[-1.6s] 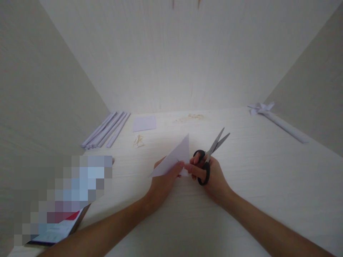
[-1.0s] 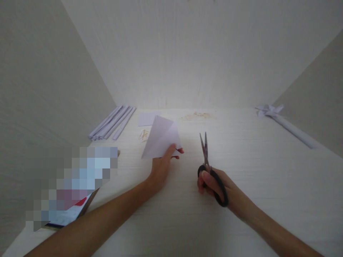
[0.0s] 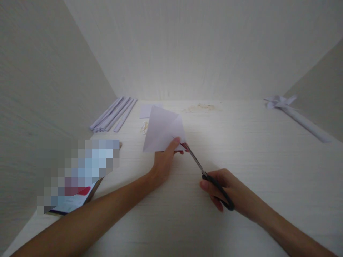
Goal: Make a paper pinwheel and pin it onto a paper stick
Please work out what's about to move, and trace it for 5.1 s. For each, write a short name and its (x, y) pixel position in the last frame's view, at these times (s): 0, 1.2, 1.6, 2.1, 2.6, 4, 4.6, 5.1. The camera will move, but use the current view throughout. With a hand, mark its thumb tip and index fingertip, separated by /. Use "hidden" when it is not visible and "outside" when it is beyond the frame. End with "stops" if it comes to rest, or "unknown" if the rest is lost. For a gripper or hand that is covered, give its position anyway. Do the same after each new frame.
pale lavender paper square: (163, 130) (165, 130) (165, 130) (166, 130) (163, 130) (200, 149) (187, 140) (186, 142)
black-handled scissors: (205, 174) (204, 174) (205, 173) (205, 174) (204, 175) (255, 142) (229, 155) (233, 153)
left hand: (180, 137)/(180, 139) (181, 138)/(183, 142) (182, 137)/(183, 141) (181, 138)/(184, 142) (180, 137)/(184, 141) (204, 169)/(202, 171) (197, 153)/(194, 157) (200, 158)/(197, 161)
right hand: (196, 184)/(214, 201) (195, 184)/(215, 201) (196, 185)/(214, 202) (194, 184)/(214, 201) (195, 186)/(215, 202) (221, 148)/(232, 147) (199, 168)/(210, 165) (203, 162)/(213, 161)

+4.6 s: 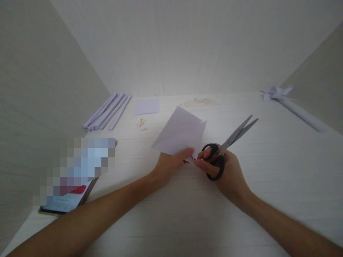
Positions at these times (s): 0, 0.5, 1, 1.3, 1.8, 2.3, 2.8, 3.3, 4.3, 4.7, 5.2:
pale lavender paper square: (181, 135) (181, 137) (181, 137) (163, 131) (154, 128) (157, 128) (157, 128) (158, 128) (157, 129) stops
black-handled scissors: (223, 148) (227, 146) (225, 145) (214, 146) (199, 167) (199, 166) (198, 166) (198, 166) (199, 166) (199, 167) (206, 157)
left hand: (192, 147)/(189, 152) (194, 152)/(192, 155) (195, 154)/(190, 159) (181, 139)/(179, 150) (173, 134)/(174, 145) (175, 134)/(175, 147) (175, 135)/(174, 148) (176, 134)/(175, 148) (176, 135)/(175, 150) (176, 135)/(176, 149) (178, 138)/(178, 149)
right hand: (194, 162)/(204, 158) (198, 156)/(208, 155) (198, 156)/(207, 153) (205, 152)/(207, 175) (188, 178)/(208, 193) (187, 175)/(207, 192) (187, 176)/(207, 192) (187, 174)/(208, 192) (187, 176)/(207, 190) (187, 176)/(207, 190) (192, 169)/(210, 184)

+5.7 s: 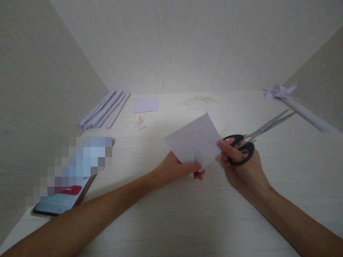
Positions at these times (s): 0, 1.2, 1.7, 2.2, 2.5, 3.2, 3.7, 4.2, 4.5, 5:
pale lavender paper square: (195, 143) (194, 133) (190, 132) (185, 129) (183, 127) (189, 129) (192, 130) (193, 131) (192, 132) (188, 134)
black-handled scissors: (249, 138) (230, 147) (227, 144) (230, 146) (229, 146) (231, 145) (229, 144) (229, 144) stops
left hand: (204, 165)/(204, 171) (200, 148)/(195, 147) (198, 145)/(195, 143) (196, 143)/(192, 146) (194, 142)/(190, 147) (196, 144)/(192, 151) (200, 148)/(195, 155) (200, 151)/(196, 158) (199, 149)/(198, 152) (198, 147)/(196, 151)
right hand: (219, 142)/(228, 145) (201, 154)/(212, 156) (200, 153)/(209, 155) (198, 160)/(209, 155) (197, 160)/(209, 155) (198, 158)/(211, 154) (198, 157)/(211, 155) (197, 156)/(206, 153) (199, 156)/(209, 153) (199, 155)/(209, 155)

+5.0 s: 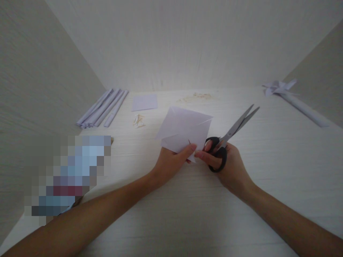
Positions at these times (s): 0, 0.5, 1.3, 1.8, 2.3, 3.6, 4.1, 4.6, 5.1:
pale lavender paper square: (185, 131) (172, 129) (160, 124) (161, 123) (161, 124) (156, 123) (156, 124) (156, 124) (160, 123)
black-handled scissors: (223, 141) (227, 138) (206, 163) (206, 164) (206, 164) (201, 163) (201, 163) (202, 163) (208, 154)
left hand: (195, 145)/(194, 149) (187, 138)/(184, 145) (177, 130)/(179, 135) (177, 130)/(180, 136) (177, 130)/(179, 134) (173, 127)/(176, 131) (174, 127)/(177, 130) (174, 127)/(177, 131) (177, 128)/(180, 135)
right hand: (196, 153)/(207, 153) (205, 144)/(208, 150) (198, 178)/(219, 188) (197, 179)/(220, 189) (197, 176)/(219, 188) (190, 175)/(212, 189) (190, 174)/(212, 188) (191, 175)/(212, 187) (194, 165)/(212, 181)

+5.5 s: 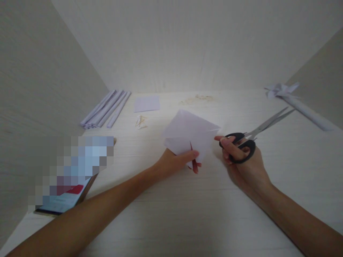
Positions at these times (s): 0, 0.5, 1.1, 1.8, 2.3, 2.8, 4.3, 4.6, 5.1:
pale lavender paper square: (191, 136) (198, 140) (193, 133) (183, 129) (189, 138) (189, 138) (188, 131) (183, 130) (163, 122)
black-handled scissors: (249, 136) (251, 136) (239, 143) (231, 145) (230, 146) (229, 145) (226, 145) (225, 141) (222, 137)
left hand: (201, 153)/(200, 162) (201, 158)/(201, 162) (204, 148)/(199, 156) (193, 141)/(188, 150) (196, 146)/(191, 152) (196, 147)/(190, 157) (200, 146)/(195, 144) (194, 143)/(190, 151) (180, 130)/(178, 129)
right hand: (221, 139)/(227, 146) (217, 144)/(229, 143) (206, 152)/(216, 150) (201, 159)/(211, 155) (200, 162)/(211, 155) (198, 158)/(211, 154) (199, 156)/(210, 154) (197, 152)/(207, 150) (212, 142)/(206, 159)

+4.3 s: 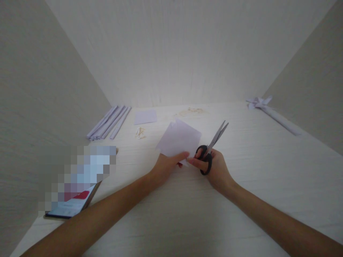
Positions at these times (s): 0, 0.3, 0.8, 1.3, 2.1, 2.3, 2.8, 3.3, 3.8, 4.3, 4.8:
pale lavender paper square: (179, 140) (175, 139) (159, 133) stops
black-handled scissors: (209, 150) (208, 147) (205, 143) (195, 166) stops
left hand: (189, 151)/(186, 150) (185, 149)/(182, 157) (173, 139)/(172, 138) stops
right hand: (188, 159)/(198, 158) (187, 156)/(195, 154) (197, 147)/(195, 162) (188, 175)/(207, 187) (187, 175)/(206, 187) (187, 174)/(206, 186) (187, 174)/(206, 187) (185, 172)/(204, 188) stops

